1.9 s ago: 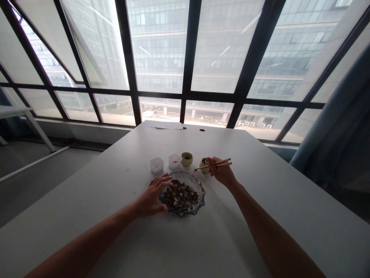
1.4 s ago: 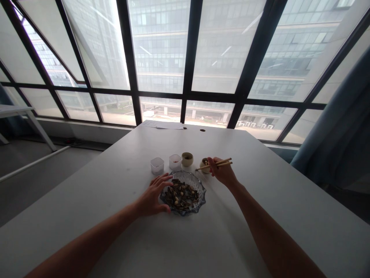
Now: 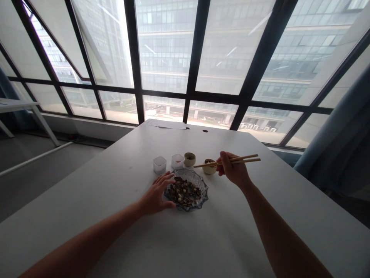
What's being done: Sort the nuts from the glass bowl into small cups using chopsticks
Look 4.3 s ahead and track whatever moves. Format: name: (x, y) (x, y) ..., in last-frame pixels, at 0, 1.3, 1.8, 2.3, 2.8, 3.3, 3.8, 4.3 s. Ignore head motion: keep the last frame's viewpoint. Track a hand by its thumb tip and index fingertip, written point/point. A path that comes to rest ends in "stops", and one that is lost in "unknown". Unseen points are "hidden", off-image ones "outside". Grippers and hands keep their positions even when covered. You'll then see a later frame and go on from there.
wooden chopsticks: (228, 161) (219, 165) (219, 166) stops
left hand: (176, 209)/(176, 183) (166, 211)/(162, 200) stops
right hand: (220, 152)/(217, 162) (211, 159)/(212, 168) stops

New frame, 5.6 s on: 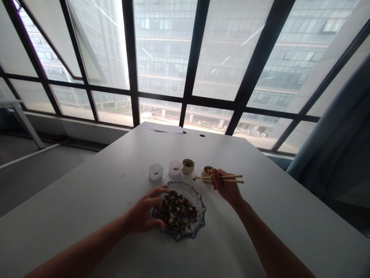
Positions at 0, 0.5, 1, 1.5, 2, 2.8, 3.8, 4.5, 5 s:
wooden chopsticks: (219, 178) (221, 177) (221, 177) (221, 177) (217, 180) (217, 179) (230, 169) (222, 170) (223, 177)
scalloped glass bowl of nuts: (181, 211) (181, 211) (181, 211) (181, 211) (181, 211) (184, 204) (193, 194) stops
right hand: (212, 170)/(211, 180) (215, 168)/(213, 177) (214, 169)/(213, 178) (216, 167)/(213, 177) (209, 172)/(210, 182) (215, 166)/(212, 179) (241, 162)/(226, 167) (225, 164)/(215, 169) (212, 168)/(213, 179)

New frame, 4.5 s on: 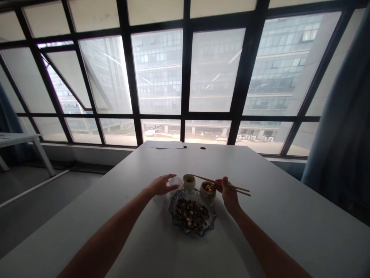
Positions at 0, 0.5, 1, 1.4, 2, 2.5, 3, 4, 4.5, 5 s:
wooden chopsticks: (223, 184) (221, 191) (217, 194) (222, 190) (224, 182) (229, 180) (205, 189) (210, 192) (212, 191) (222, 184)
translucent plastic cup with dark seeds: (154, 193) (154, 193) (154, 193) (159, 196) (162, 193) (160, 192) (161, 192) (163, 192) stops
left hand: (179, 188)/(176, 179) (180, 186)/(178, 182) (173, 208)/(170, 196) (171, 199)/(163, 183) stops
right hand: (224, 177)/(216, 183) (209, 182)/(212, 195) (204, 187)/(212, 198) (211, 181)/(215, 191) (223, 173)/(224, 181) (232, 171)/(230, 178) (201, 177)/(200, 186) (204, 182)/(206, 192) (204, 182)/(207, 192) (219, 171)/(220, 182)

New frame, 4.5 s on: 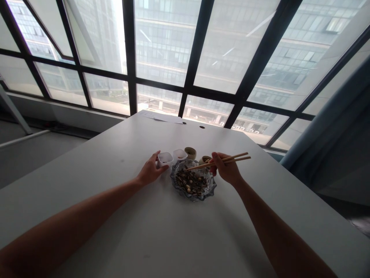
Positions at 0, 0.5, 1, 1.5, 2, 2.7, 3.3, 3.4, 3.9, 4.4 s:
wooden chopsticks: (218, 163) (225, 158) (225, 160) (227, 157) (206, 152) (221, 176) (229, 176) (223, 176) (227, 174) (227, 173)
left hand: (168, 166)/(160, 151) (167, 168)/(160, 150) (164, 167)/(162, 153) (165, 167)/(162, 153) (167, 167)/(163, 153) (167, 167)/(160, 150) (176, 182)/(173, 176) stops
right hand: (212, 153)/(210, 163) (226, 146)/(223, 157) (223, 149)/(219, 160) (229, 144)/(224, 155) (203, 140)/(198, 152) (212, 168)/(210, 177) (213, 169)/(220, 182) (207, 172)/(211, 181) (211, 171)/(215, 178) (212, 170)/(215, 176)

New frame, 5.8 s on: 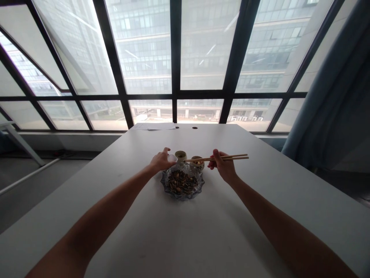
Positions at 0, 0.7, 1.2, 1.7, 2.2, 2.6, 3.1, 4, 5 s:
wooden chopsticks: (217, 158) (220, 158) (219, 162) (211, 164) (218, 163) (214, 168) (218, 162) (209, 166) (208, 169)
left hand: (176, 163)/(170, 150) (184, 160)/(178, 146) (187, 161)/(186, 145) (188, 165)/(186, 149) (175, 160)/(173, 152) (158, 172)/(152, 160) stops
right hand: (214, 149)/(211, 158) (218, 148)/(215, 156) (213, 154)/(213, 161) (203, 159)/(203, 165) (207, 156)/(211, 168) (199, 167)/(206, 176) (205, 156)/(210, 166) (201, 156)/(200, 165) (196, 160)/(200, 173)

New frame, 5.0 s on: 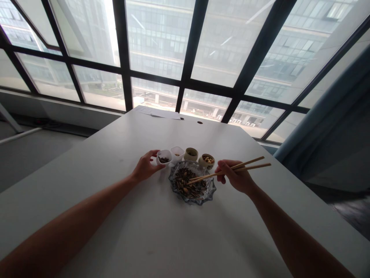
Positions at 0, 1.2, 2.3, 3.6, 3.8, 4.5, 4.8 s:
wooden chopsticks: (229, 171) hidden (230, 168) (232, 161) (228, 164) (231, 163) (211, 152)
left hand: (165, 165)/(161, 151) (165, 165)/(160, 152) (164, 162)/(158, 151) (175, 171)/(171, 160) (177, 158)/(173, 144) (183, 156)/(184, 140) (183, 156)/(183, 140)

